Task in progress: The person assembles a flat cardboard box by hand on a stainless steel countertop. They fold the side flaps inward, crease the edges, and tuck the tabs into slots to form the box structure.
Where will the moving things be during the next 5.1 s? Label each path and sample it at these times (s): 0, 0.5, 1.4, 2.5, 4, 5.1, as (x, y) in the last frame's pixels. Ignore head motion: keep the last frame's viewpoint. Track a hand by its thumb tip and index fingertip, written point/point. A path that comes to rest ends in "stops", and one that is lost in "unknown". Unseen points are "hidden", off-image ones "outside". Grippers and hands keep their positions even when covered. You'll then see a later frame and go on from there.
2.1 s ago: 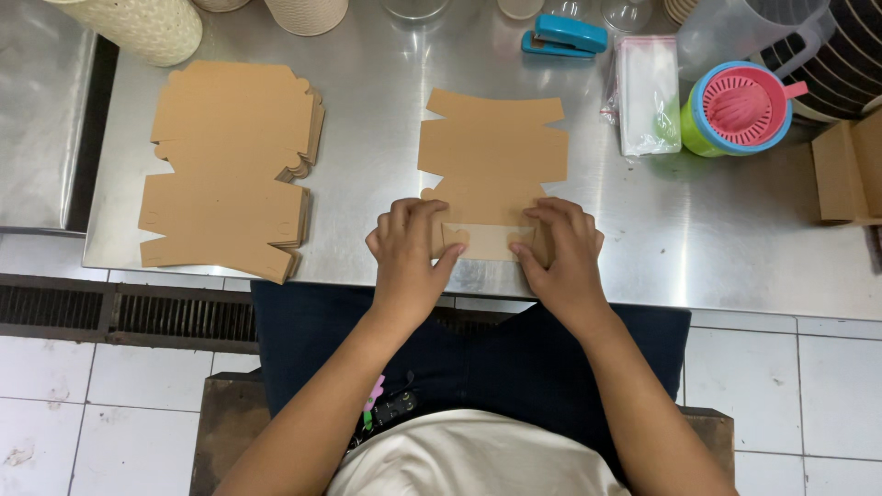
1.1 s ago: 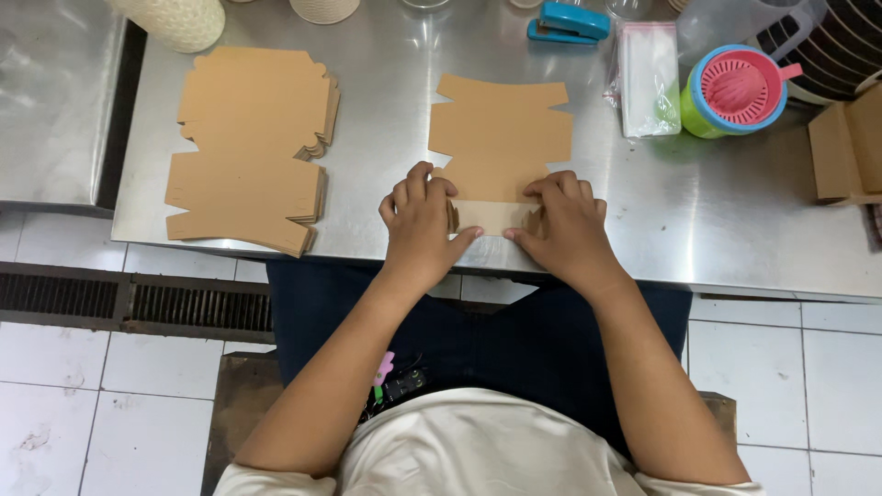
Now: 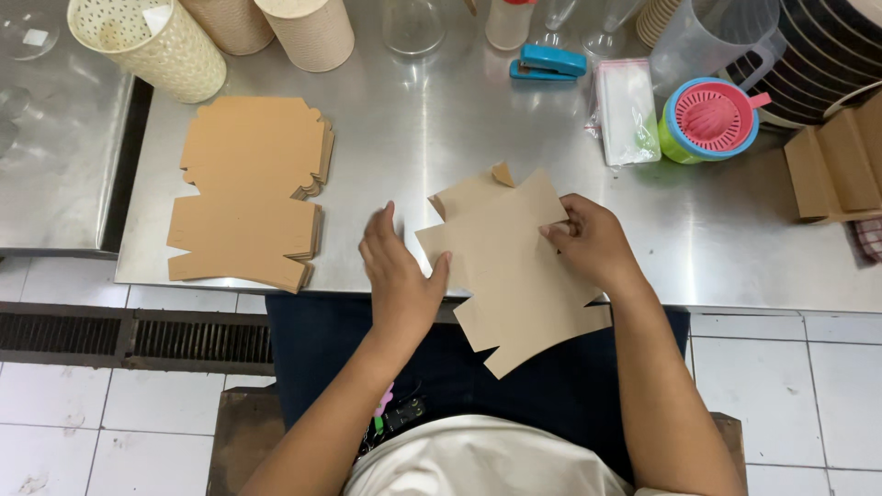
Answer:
brown die-cut cardboard box blank: (513, 265) (538, 262) (537, 261) (539, 252) (540, 253) (542, 231)
left hand: (439, 253)/(402, 208) (504, 276)/(497, 227) (486, 256)/(480, 236) (493, 271)/(493, 228) (495, 271)/(493, 228) (485, 277)/(488, 244)
right hand: (547, 231)/(544, 212) (528, 217)/(517, 187) (520, 227)/(504, 222) (511, 256)/(509, 206) (512, 250)/(500, 207) (498, 306)/(500, 262)

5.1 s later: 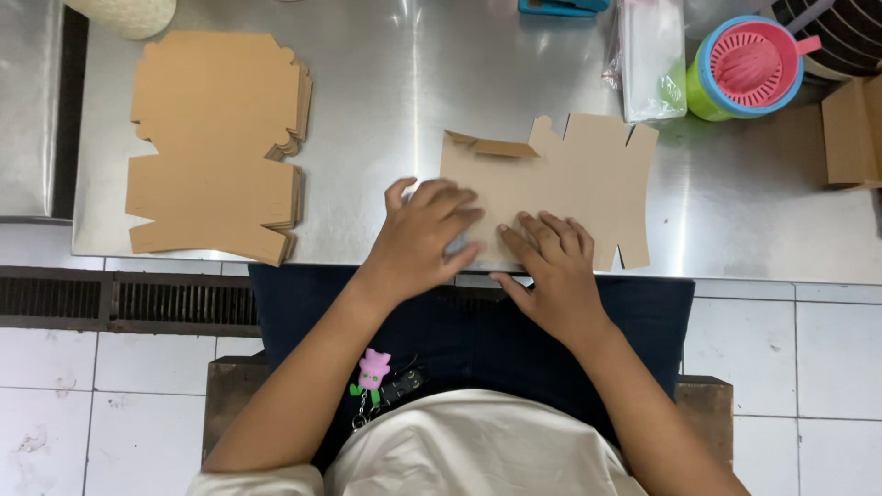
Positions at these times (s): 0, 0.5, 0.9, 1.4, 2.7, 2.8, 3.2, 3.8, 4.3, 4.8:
brown die-cut cardboard box blank: (546, 197) (536, 203) (530, 194) (530, 193) (530, 196) (530, 194) (522, 201) (567, 235) (506, 239) (506, 241)
left hand: (482, 248)/(486, 211) (460, 260)/(468, 199) (465, 247)/(476, 203) (466, 236)/(468, 218) (463, 269)/(479, 238) (470, 267)/(485, 234) (447, 275)/(451, 228) (425, 309)/(349, 192) (445, 218)/(430, 212) (436, 207)/(418, 170)
right hand: (495, 277)/(498, 231) (503, 261)/(500, 243) (506, 246)/(503, 243) (501, 229)/(512, 211) (507, 232)/(508, 192) (507, 233)/(501, 194) (496, 253)/(487, 228) (620, 240)/(641, 194) (530, 182)/(540, 165) (522, 188)/(517, 178)

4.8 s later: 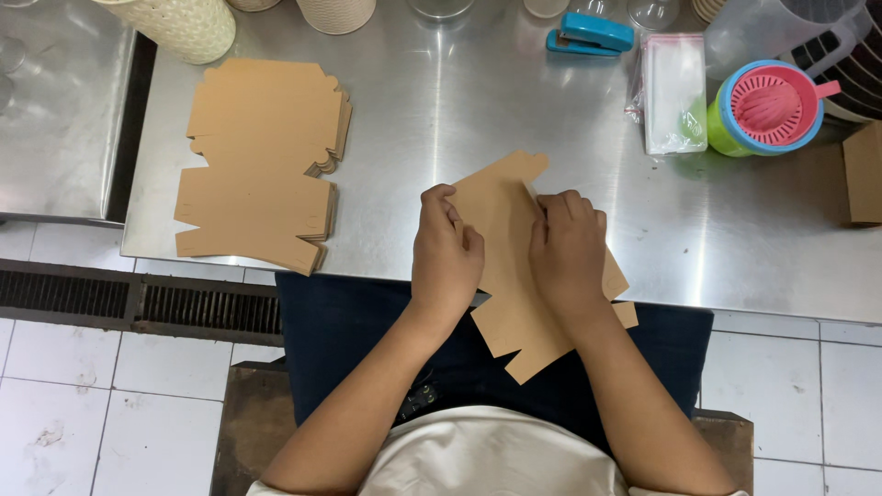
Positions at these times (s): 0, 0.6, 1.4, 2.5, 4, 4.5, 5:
brown die-cut cardboard box blank: (529, 266) (534, 266) (532, 267) (507, 313) (517, 203) (519, 185) (523, 158)
left hand: (464, 230)/(450, 196) (458, 248)/(459, 222) (467, 247)/(424, 209) (497, 260)/(490, 259) (531, 289)/(521, 233) (518, 144)/(519, 105) (516, 110)/(523, 108)
right hand: (546, 216)/(541, 206) (512, 247)/(550, 194) (540, 217)/(552, 204) (550, 251)/(542, 258) (550, 176)/(548, 133) (532, 142)/(533, 126) (542, 124)/(540, 116)

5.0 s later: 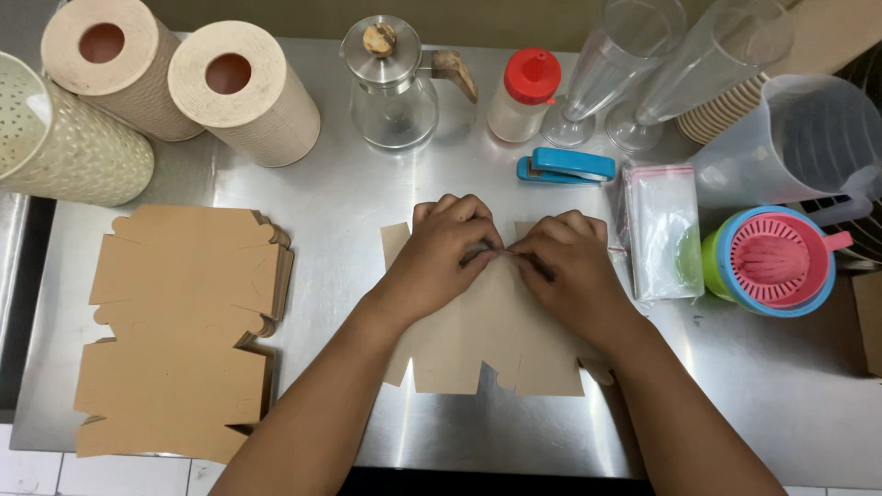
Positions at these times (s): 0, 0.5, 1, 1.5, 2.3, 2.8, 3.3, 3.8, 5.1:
brown die-cut cardboard box blank: (499, 310) (497, 311) (500, 308) (498, 310) (494, 363) (496, 397) (494, 389) (489, 399) (492, 383)
left hand: (489, 258)/(497, 256) (468, 263)/(490, 268) (467, 294)/(486, 254) (476, 278)/(482, 261) (511, 312)/(505, 314) (511, 346)/(511, 343) (507, 334)/(508, 329) (495, 381)/(504, 335) (449, 470)/(478, 440)
right hand: (520, 265)/(517, 257) (541, 278)/(510, 270) (525, 288)/(503, 259) (537, 291)/(507, 265) (475, 484)/(491, 401) (501, 466)/(497, 447) (508, 451)/(503, 437) (503, 436)/(500, 432) (509, 434)/(521, 413)

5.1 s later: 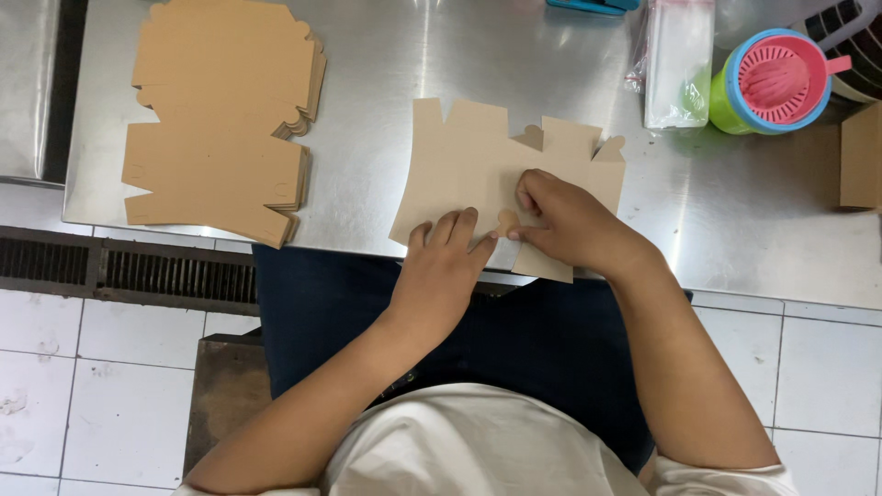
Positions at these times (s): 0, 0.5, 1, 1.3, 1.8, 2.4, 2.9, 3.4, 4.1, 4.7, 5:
brown die-cut cardboard box blank: (507, 189) (505, 188) (505, 187) (503, 184) (507, 191) (506, 194) (504, 192) (519, 191) (530, 226) (538, 240) (548, 228)
left hand: (463, 265)/(490, 241) (458, 268)/(489, 243) (458, 265)/(488, 243) (454, 269)/(485, 244) (490, 253)/(492, 223) (484, 276)/(504, 249) (491, 282)/(505, 230) (483, 273)/(474, 216) (473, 243)/(478, 213) (476, 245)/(462, 233) (497, 245)/(495, 212)
right hand: (518, 237)/(531, 216) (515, 237)/(533, 216) (518, 234)/(533, 217) (527, 233)/(539, 217) (524, 212)/(545, 156) (546, 192)/(532, 163) (534, 181)/(518, 151) (559, 145)/(558, 145) (606, 245)/(607, 219) (596, 270)/(588, 238) (570, 288)/(558, 254)

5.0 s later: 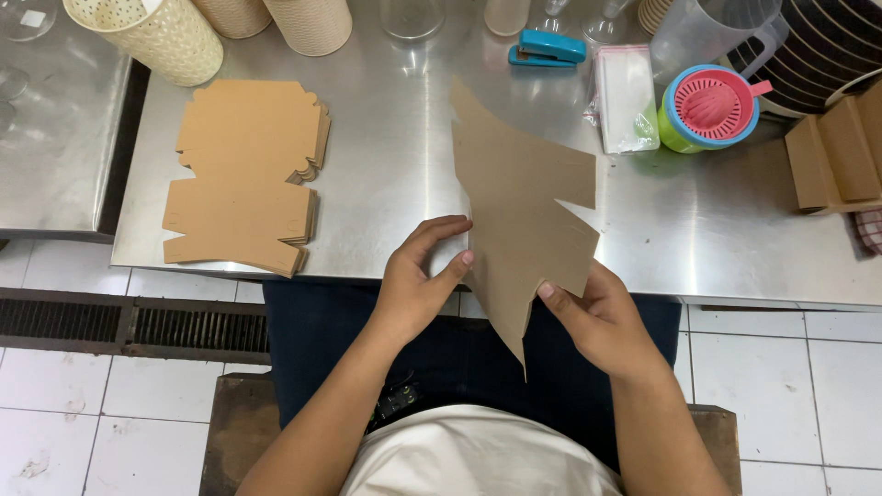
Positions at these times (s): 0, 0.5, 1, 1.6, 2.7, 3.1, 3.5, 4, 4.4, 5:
brown die-cut cardboard box blank: (517, 234) (510, 232) (501, 227) (505, 236) (494, 243) (467, 245) (447, 233) stops
left hand: (473, 251)/(471, 225) (463, 253)/(455, 250) (468, 261)/(460, 254) (455, 258)/(448, 262) (441, 235)/(434, 239) (438, 202)/(435, 190) (477, 194)/(489, 192) (477, 201)/(486, 197) (455, 193)/(476, 189) (483, 233)/(488, 198)
right hand: (543, 286)/(528, 257) (571, 269)/(564, 233) (553, 241)/(556, 221) (552, 258)/(552, 260) (541, 223)/(547, 218) (548, 242)/(559, 252) (513, 217)/(518, 186) (504, 210)/(499, 208) (482, 244)/(498, 208) (485, 253)/(491, 215)

